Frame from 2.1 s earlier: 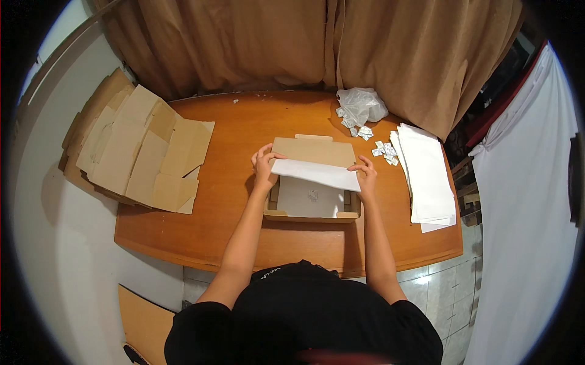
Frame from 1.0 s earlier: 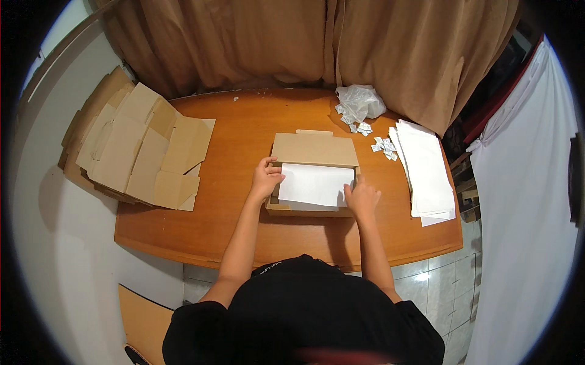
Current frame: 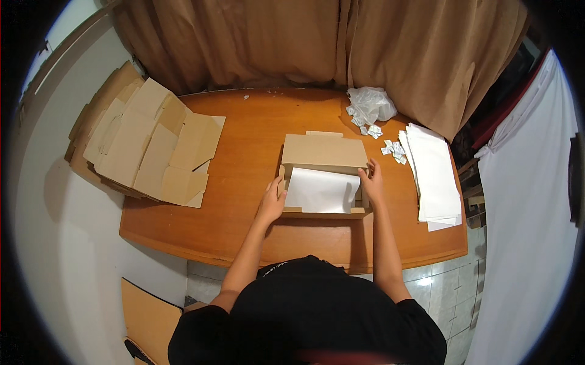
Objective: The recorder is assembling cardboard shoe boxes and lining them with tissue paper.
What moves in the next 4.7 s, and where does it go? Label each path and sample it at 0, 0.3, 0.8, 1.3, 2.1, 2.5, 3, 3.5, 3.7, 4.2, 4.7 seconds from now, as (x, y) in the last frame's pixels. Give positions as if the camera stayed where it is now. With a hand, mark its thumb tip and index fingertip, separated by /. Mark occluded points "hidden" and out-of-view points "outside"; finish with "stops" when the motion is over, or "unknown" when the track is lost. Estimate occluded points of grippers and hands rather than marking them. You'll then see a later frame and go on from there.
brown cardboard shoe box: (324, 180) (321, 173) (320, 186) (320, 182) (298, 193) (297, 191) (238, 223) (157, 316) outside hidden hidden
left hand: (284, 191)/(279, 176) (274, 186)/(275, 171) (287, 197)/(272, 179) (299, 197)/(274, 177) (257, 183)/(246, 180) (290, 208)/(269, 195) (224, 251)/(217, 231) (167, 357)/(148, 342) outside unknown
right hand: (358, 169)/(370, 159) (369, 166)/(373, 160) (388, 185)/(375, 177) (345, 204)/(359, 193) (328, 227)/(328, 221) (331, 209)/(334, 196) (272, 269)/(274, 227) (212, 350)/(189, 324) outside unknown

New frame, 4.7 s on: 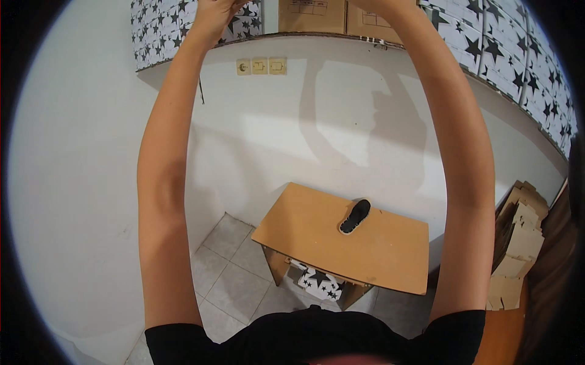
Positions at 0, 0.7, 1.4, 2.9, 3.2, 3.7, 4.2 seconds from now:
brown cardboard shoe box: (512, 269) (512, 269) (512, 269) (512, 269) (512, 269) (506, 280) (519, 289)
left hand: outside outside outside (454, 345)/(457, 338) (457, 343)/(464, 333) (479, 293)/(486, 293) (500, 307)/(504, 309)
right hand: outside outside outside (456, 351)/(464, 348) (456, 351)/(464, 348) (467, 338)/(477, 335) (489, 336)/(488, 336)

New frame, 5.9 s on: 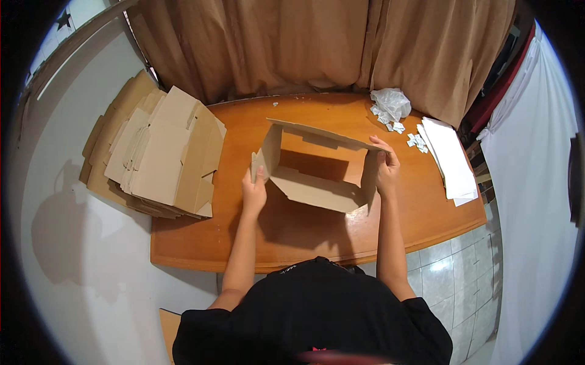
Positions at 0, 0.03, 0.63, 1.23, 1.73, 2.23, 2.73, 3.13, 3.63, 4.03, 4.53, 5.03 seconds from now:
brown cardboard shoe box: (318, 168) (320, 170) (329, 188) (331, 189) (339, 193) (345, 193) (368, 191) (372, 189) (373, 186) (370, 189) (372, 188) (368, 182)
left hand: (259, 165)/(262, 163) (262, 169)/(264, 164) (278, 193)/(268, 181) (309, 206)/(285, 184) (317, 212)/(292, 183) (348, 219)/(330, 186) (374, 216)/(361, 187) (360, 204)/(344, 182) (353, 197)/(333, 181) (367, 216)/(349, 201) (355, 239)/(347, 209) (344, 191)/(334, 186)
right hand: (382, 150)/(374, 146) (381, 151)/(373, 147) (373, 172)/(375, 168) (376, 193)/(385, 174) (373, 194)/(376, 177) (394, 187)/(399, 183) (389, 186)/(392, 174) (382, 190)/(395, 168) (376, 187)/(388, 162) (375, 187)/(387, 162) (377, 182)/(388, 162) (391, 170)/(386, 163)

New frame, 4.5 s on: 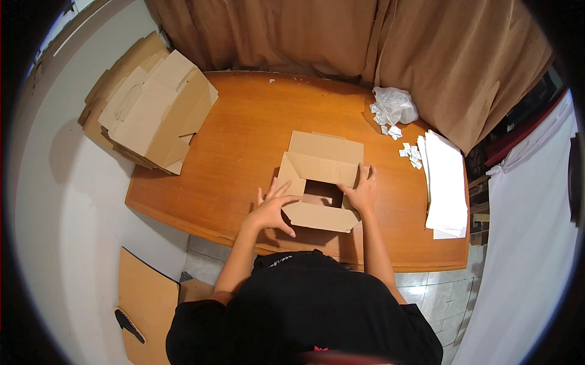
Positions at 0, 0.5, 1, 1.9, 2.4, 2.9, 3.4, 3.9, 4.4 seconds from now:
brown cardboard shoe box: (321, 185) (324, 179) (325, 175) (338, 122) (333, 165) (365, 169) (395, 163) (389, 162) (386, 167)
left hand: (295, 234)/(298, 201) (300, 181)/(293, 174) (301, 183)/(288, 167) (327, 177)/(304, 143) (348, 218)/(358, 201) (330, 197)/(327, 181) (355, 207)/(358, 196) (356, 211)/(355, 208) (357, 211)/(355, 207)
right hand: (344, 182)/(363, 164) (363, 174)/(364, 164) (347, 187)/(364, 166) (351, 178)/(354, 172) (368, 188)/(365, 187) (391, 203)/(387, 199) (421, 209)/(427, 208) (425, 221)/(429, 220) (425, 219)/(426, 220)

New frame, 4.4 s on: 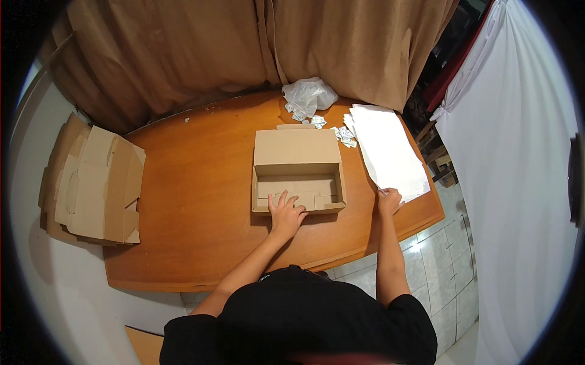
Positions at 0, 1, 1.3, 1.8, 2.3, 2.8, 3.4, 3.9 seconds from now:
brown cardboard shoe box: (298, 173) (234, 192) (234, 192) (234, 192) (255, 196) (260, 193) (270, 165) (271, 162)
white tissue paper sheet: (389, 153) (302, 163) (284, 180) (283, 184) (268, 185) (274, 185) (283, 161) (283, 161)
left hand: (306, 214)/(303, 212) (266, 202)/(261, 192) (254, 199)/(246, 191) (280, 212)/(276, 202) (301, 229)/(283, 220) (298, 233)/(286, 220) (279, 207)/(279, 205) (285, 208)/(276, 207)
right hand: (382, 192)/(384, 192) (279, 201)/(277, 198) (263, 221)/(262, 215) (310, 174)/(313, 160) (296, 191)/(299, 174) (308, 186)/(302, 168) (318, 155)/(322, 146) (329, 156)/(333, 146)

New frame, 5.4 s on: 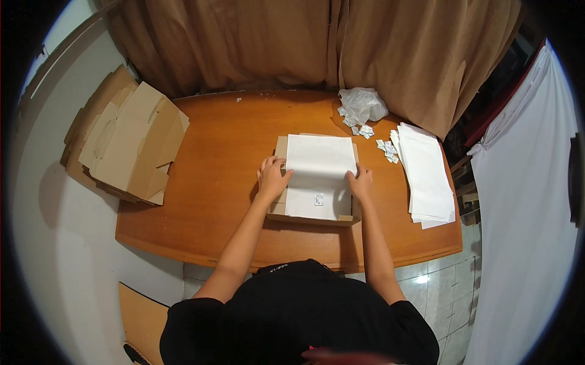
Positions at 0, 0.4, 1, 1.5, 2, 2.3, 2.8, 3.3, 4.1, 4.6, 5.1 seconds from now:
brown cardboard shoe box: (314, 182) (314, 182) (314, 182) (314, 182) (314, 182) (314, 182) (314, 182) (314, 182) (314, 182) (317, 181) (316, 194)
white tissue paper sheet: (320, 176) (320, 176) (319, 177) (315, 176) (317, 173) (317, 171) (313, 190) (314, 195) (312, 193) (312, 198) (312, 198)
left hand: (293, 173)/(285, 164) (295, 173)/(284, 161) (292, 166)/(286, 162) (287, 168)/(280, 160) (294, 155)/(283, 139) (292, 158)/(284, 144) (276, 178)/(283, 177) (282, 194)/(282, 189) (307, 211)/(300, 201) (282, 199)/(271, 181) (280, 202)/(270, 187)
right hand: (349, 172)/(357, 165) (347, 175)/(358, 163) (353, 175)/(369, 161) (354, 173)/(364, 163) (349, 165)/(360, 154) (354, 162)/(363, 152) (355, 188)/(353, 187) (354, 190)/(353, 184) (348, 195)/(355, 185) (355, 167)/(367, 163) (382, 175)/(365, 171)

